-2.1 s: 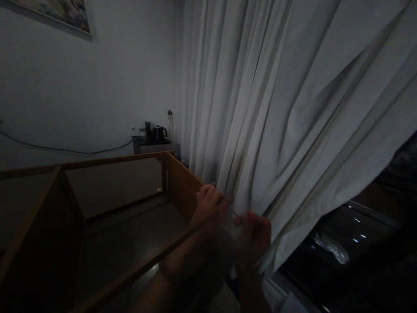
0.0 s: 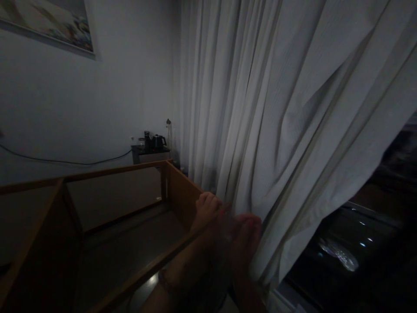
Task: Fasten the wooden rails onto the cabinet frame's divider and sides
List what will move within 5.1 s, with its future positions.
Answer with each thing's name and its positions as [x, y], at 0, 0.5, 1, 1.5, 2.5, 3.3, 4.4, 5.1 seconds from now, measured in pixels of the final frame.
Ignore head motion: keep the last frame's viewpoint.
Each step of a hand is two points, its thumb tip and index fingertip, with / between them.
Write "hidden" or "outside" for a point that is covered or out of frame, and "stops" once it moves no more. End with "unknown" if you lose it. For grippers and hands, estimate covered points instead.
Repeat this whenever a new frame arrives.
right hand: [250, 220]/[241, 223] [243, 221]/[241, 216] [249, 217]/[245, 214] [239, 223]/[239, 233] [238, 235]/[232, 225] [247, 217]/[242, 213] [240, 224]/[234, 242] [240, 231]/[231, 224]

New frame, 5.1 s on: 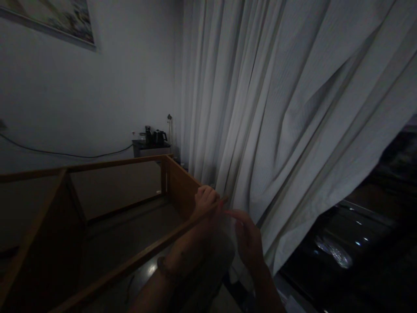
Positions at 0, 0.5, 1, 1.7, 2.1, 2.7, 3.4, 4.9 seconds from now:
left hand: [220, 200]/[219, 204] [219, 200]/[219, 204] [220, 208]/[220, 204] [229, 207]/[224, 202] [225, 201]/[225, 205] [225, 208]/[225, 204] [223, 198]/[225, 204] [232, 211]/[230, 210]
right hand: [235, 222]/[227, 216] [234, 226]/[226, 222] [239, 221]/[226, 226] [238, 221]/[223, 214] [237, 220]/[223, 216] [237, 219]/[223, 213] [238, 219]/[237, 217] [242, 207]/[237, 225]

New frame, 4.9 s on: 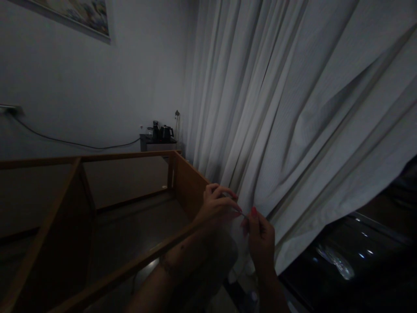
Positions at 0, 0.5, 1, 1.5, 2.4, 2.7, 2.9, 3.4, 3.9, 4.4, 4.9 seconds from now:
left hand: [240, 213]/[238, 212] [239, 208]/[235, 211] [239, 209]/[234, 212] [237, 213]/[237, 207] [237, 206]/[234, 212] [236, 205]/[234, 211] [236, 204]/[235, 211] [236, 205]/[234, 211] [234, 208]/[237, 208] [234, 203]/[240, 203] [234, 206]/[241, 202]
right hand: [252, 211]/[245, 228] [250, 211]/[245, 227] [251, 221]/[247, 217] [247, 219]/[244, 220] [244, 221]/[246, 230] [244, 226]/[242, 219] [248, 227]/[238, 220] [252, 222]/[241, 221] [247, 227]/[240, 220] [243, 220]/[239, 221] [249, 211]/[243, 205]

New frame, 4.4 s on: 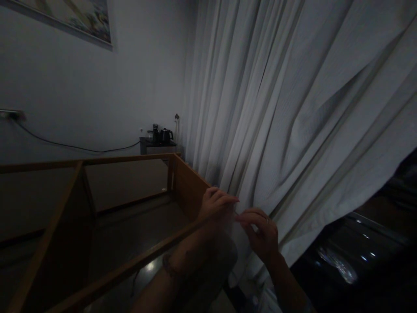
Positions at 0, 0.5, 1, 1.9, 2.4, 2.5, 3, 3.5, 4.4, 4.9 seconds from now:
left hand: [233, 204]/[238, 204] [232, 207]/[239, 203] [231, 203]/[237, 201] [231, 202]/[237, 201] [235, 211]/[238, 205] [236, 211]/[235, 210] [235, 208]/[233, 211] stops
right hand: [242, 220]/[237, 221] [247, 211]/[241, 206] [248, 209]/[242, 204] [242, 218]/[242, 221] [244, 216]/[238, 229] [244, 216]/[238, 228] [241, 220]/[238, 217] [243, 224]/[236, 218] [251, 211]/[239, 219] [244, 219]/[239, 214]

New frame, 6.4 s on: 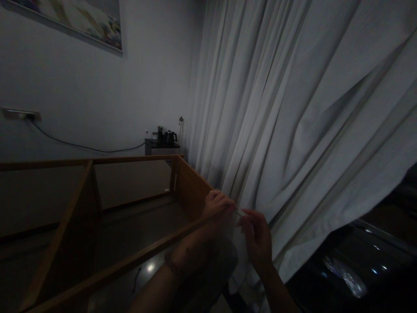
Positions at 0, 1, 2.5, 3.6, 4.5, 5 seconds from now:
right hand: [244, 219]/[241, 213] [240, 232]/[239, 225] [248, 221]/[244, 210] [243, 221]/[237, 232] [245, 231]/[238, 221] [241, 224]/[237, 220]

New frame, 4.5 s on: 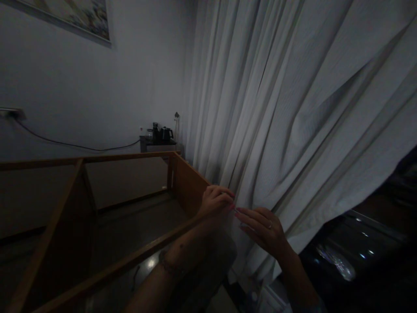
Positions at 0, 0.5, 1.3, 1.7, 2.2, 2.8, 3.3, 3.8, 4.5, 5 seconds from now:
left hand: [233, 204]/[231, 209] [231, 207]/[235, 204] [233, 202]/[237, 201] [233, 202]/[237, 201] [233, 202]/[238, 201] [234, 204]/[236, 203] [234, 203]/[236, 202] [234, 204]/[237, 203] [232, 204]/[237, 197] [231, 204]/[234, 197]
right hand: [243, 225]/[237, 216] [239, 220]/[236, 215] [242, 213]/[239, 215] [243, 219]/[241, 211] [243, 215]/[241, 216] [241, 213]/[238, 220] [243, 223]/[235, 216] [238, 223]/[237, 221] [248, 208]/[241, 204] [249, 208]/[244, 207]

